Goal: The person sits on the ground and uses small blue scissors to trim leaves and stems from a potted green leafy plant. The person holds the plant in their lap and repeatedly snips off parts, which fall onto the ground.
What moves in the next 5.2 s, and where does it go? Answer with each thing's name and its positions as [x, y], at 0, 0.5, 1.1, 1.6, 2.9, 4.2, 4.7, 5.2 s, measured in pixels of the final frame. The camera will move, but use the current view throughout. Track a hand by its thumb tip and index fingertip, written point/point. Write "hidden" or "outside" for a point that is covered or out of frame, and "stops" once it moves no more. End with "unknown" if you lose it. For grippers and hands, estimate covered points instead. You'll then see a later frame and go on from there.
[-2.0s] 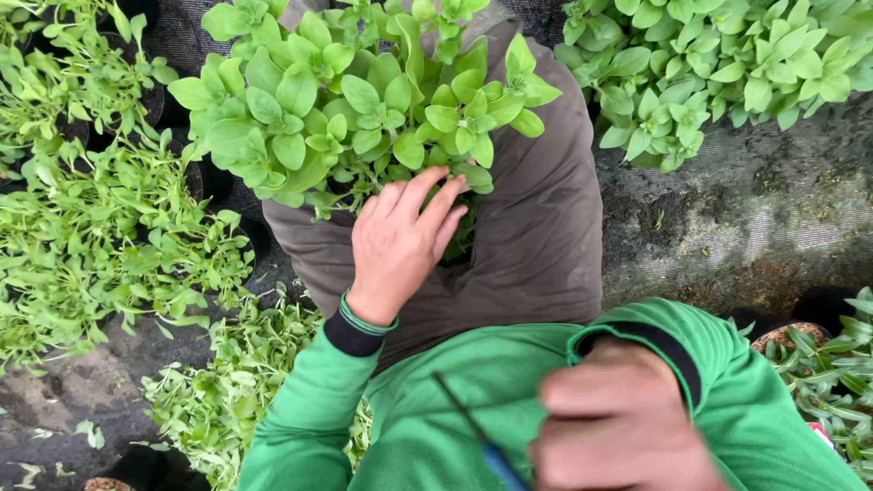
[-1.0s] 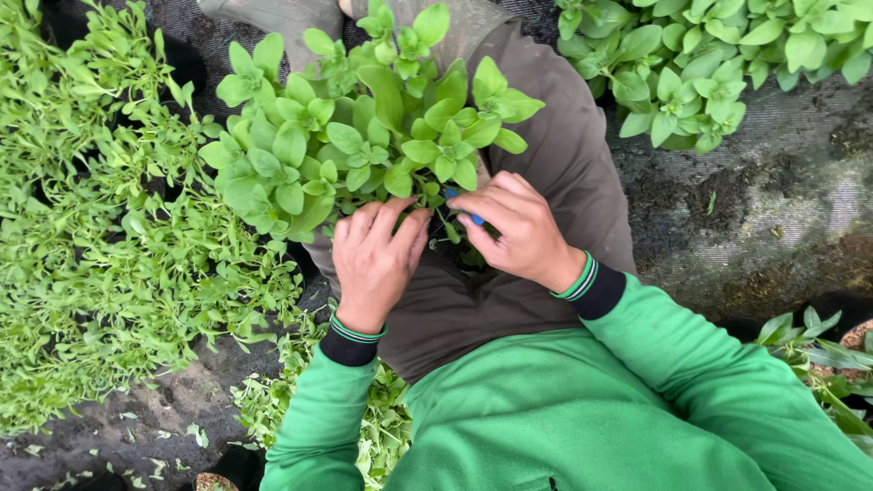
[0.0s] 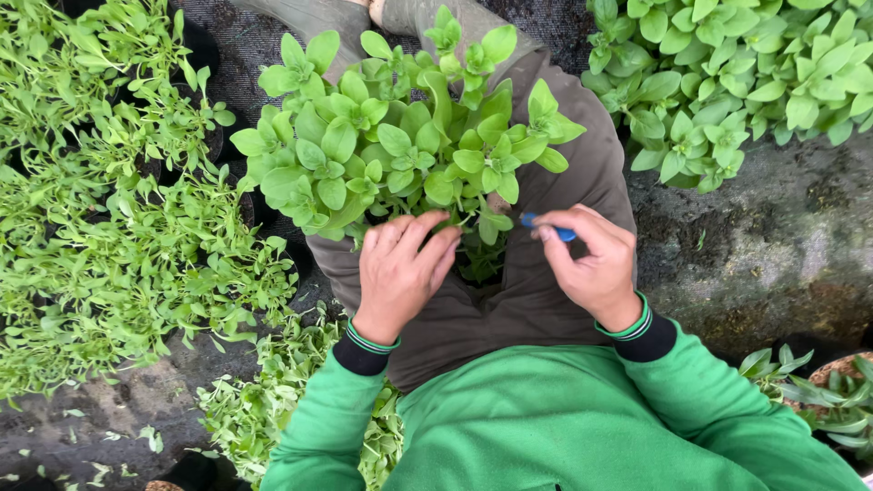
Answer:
small blue-handled scissors: [531, 221] [524, 198] [489, 284] [430, 224] [441, 227] [420, 216] [434, 228] [453, 231]
potted green leafy plant: [409, 145] [427, 146] [441, 140] stops
leaf cutting with pale stem: hidden hidden hidden hidden [354, 238] [360, 211] [358, 212] [359, 197]
left hand: [451, 243]/[453, 229] [373, 271]/[368, 262] [344, 229]/[359, 200] [349, 213]/[359, 197] [325, 242]/[316, 244] [351, 202]/[355, 191] [358, 215]/[356, 196] [358, 197]/[336, 205]
right hand: [543, 225]/[542, 217] [502, 244]/[531, 191] [493, 292]/[494, 287] [441, 233]/[429, 222] [455, 234]/[446, 222] [437, 232]/[422, 219] [452, 242]/[439, 229] [471, 249]/[456, 234]

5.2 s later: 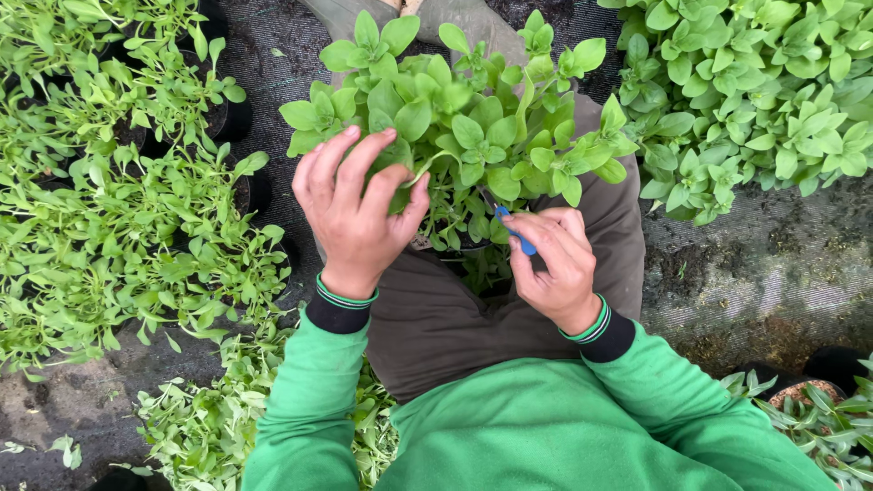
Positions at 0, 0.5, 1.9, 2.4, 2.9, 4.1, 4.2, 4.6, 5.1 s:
small blue-handled scissors: [503, 215] [506, 210] [503, 207] [499, 203] [508, 215] [457, 227] [454, 227] [456, 220] [456, 217]
leaf cutting with pale stem: [423, 169] [450, 144] [424, 133] [416, 131] [491, 304] hidden hidden hidden hidden
left hand: [420, 170]/[401, 174] [461, 184]/[482, 162] [444, 181]/[445, 159] [443, 170]/[440, 152] [487, 329]/[495, 287] [417, 198]/[420, 182] [415, 200]/[419, 191] stops
right hand: [517, 235]/[510, 217] [513, 220]/[511, 205] [515, 226]/[513, 209] [519, 213]/[511, 198] [528, 224]/[524, 213] [465, 245]/[463, 234] [460, 244]/[458, 231] [459, 238]/[457, 227] [458, 235]/[455, 225]

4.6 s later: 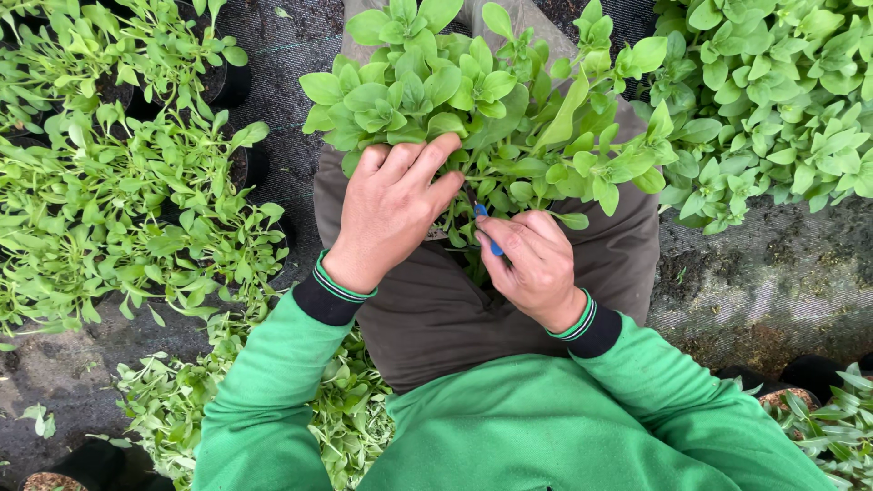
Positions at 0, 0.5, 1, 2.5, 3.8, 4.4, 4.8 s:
small blue-handled scissors: [480, 211] [480, 209] [479, 211] [586, 226] [490, 201] [802, 324] [749, 300]
left hand: [446, 190]/[451, 179] [446, 187]/[447, 178] [445, 184]/[446, 175] [466, 211]/[464, 193] [448, 165]/[443, 174] [490, 167]/[500, 153] [512, 100]/[511, 84]
right hand: [480, 230]/[483, 219] [480, 228]/[481, 217] [483, 225]/[483, 216] [591, 245]/[603, 233] [499, 210]/[491, 198] [656, 287]/[662, 271] [831, 356]/outside

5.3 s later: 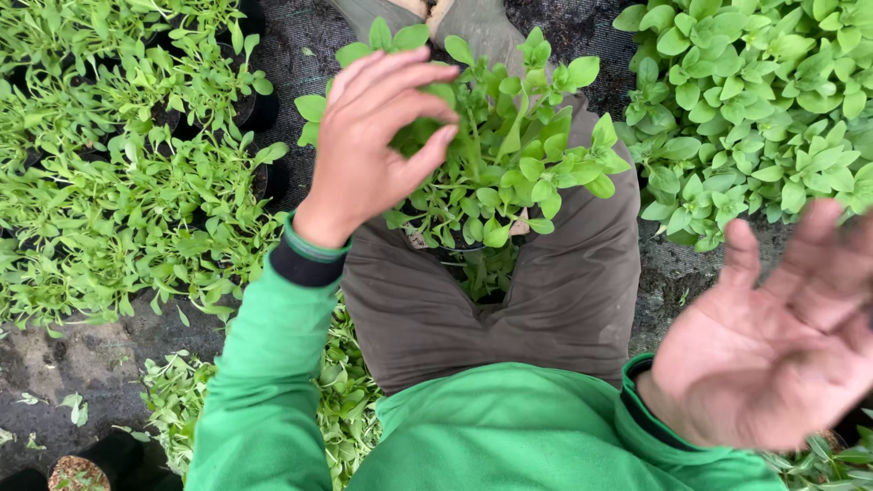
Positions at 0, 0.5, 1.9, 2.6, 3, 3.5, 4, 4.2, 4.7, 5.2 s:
small blue-handled scissors: [623, 259] [583, 240] [486, 180] [508, 188] [568, 234] [570, 247] stops
broad green leaf: hidden hidden hidden hidden hidden hidden hidden [400, 87] [399, 42] [458, 276]
left hand: [448, 130]/[444, 119] [470, 214]/[468, 192] [446, 194]/[453, 173] [453, 140]/[452, 106] [444, 79]/[462, 47] [424, 129]/[434, 101] [422, 120]/[400, 106] [410, 95]/[387, 91] [360, 49]/[365, 32] [424, 369]/[429, 345]
right hand: [786, 324]/[840, 274] [594, 269]/[606, 251] [488, 196]/[487, 177] [516, 195]/[516, 184] [584, 243]/[581, 233] [589, 256]/[586, 247] [591, 261]/[588, 252] [591, 260]/[587, 251] [592, 257]/[587, 247] [596, 254]/[591, 246]

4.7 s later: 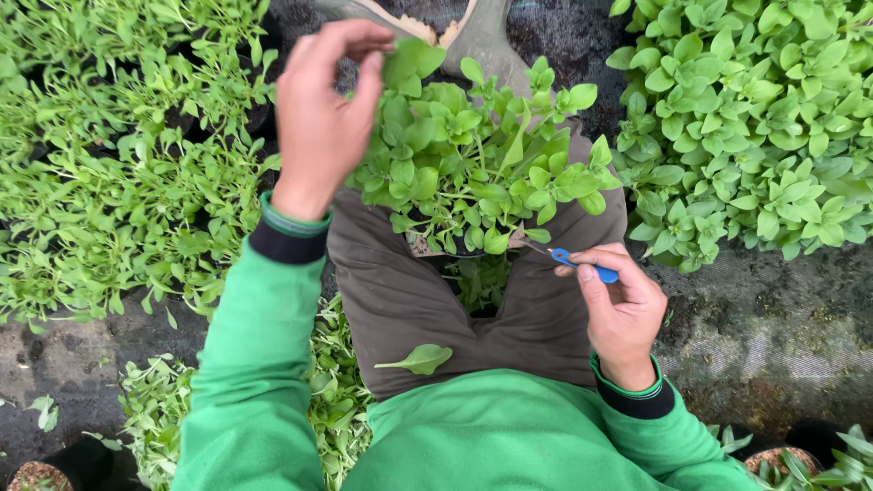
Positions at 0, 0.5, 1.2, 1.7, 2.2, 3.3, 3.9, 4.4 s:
small blue-handled scissors: [562, 256] [566, 258] [544, 238] [560, 150] [580, 158] [457, 250] [459, 232] [458, 238]
potted green leafy plant: [471, 158] [471, 158] [453, 157] [439, 166] [442, 174] stops
broad green leaf: [412, 61] [453, 284] hidden hidden hidden hidden hidden hidden
left hand: [379, 63]/[385, 47] [415, 373]/[421, 349] [336, 164]/[379, 149] [353, 253]/[385, 218] [461, 320]/[466, 278] [399, 233]/[421, 209] [409, 222]/[405, 220] [407, 217]/[404, 214]
right hand: [581, 268]/[577, 258] [585, 266]/[581, 258] [539, 260]/[553, 229] [564, 164]/[568, 134] [573, 181]/[590, 156] [472, 271]/[464, 255] [468, 248]/[465, 238] [467, 250]/[465, 237]

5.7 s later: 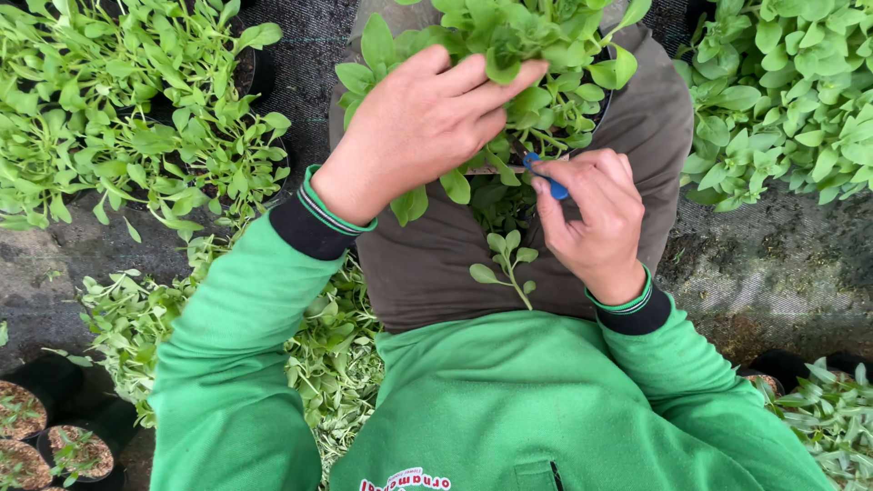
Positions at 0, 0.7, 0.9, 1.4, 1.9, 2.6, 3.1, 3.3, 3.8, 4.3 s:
small blue-handled scissors: [532, 162] [522, 153] [535, 163] [566, 174] [601, 173] [570, 164] [540, 151] [535, 150] [534, 148] [542, 154]
small leafy sprig: [506, 265] [506, 265] [506, 265] [506, 265] [522, 252] hidden hidden hidden hidden hidden
left hand: [481, 123]/[476, 116] [479, 106]/[477, 94] [479, 119]/[477, 102] [435, 128]/[428, 128] [551, 260]/[557, 217] [496, 151]/[501, 141] [480, 125]/[483, 104] [478, 133]/[503, 92] [472, 131]/[532, 67] [479, 140]/[543, 58]
right hand: [538, 178]/[540, 168] [531, 169]/[533, 154] [551, 168]/[549, 159] [579, 187]/[581, 174] [617, 186]/[621, 175] [576, 184]/[581, 171] [547, 175]/[548, 158] [544, 175]/[545, 158] [538, 171]/[543, 156] [553, 166]/[552, 151]

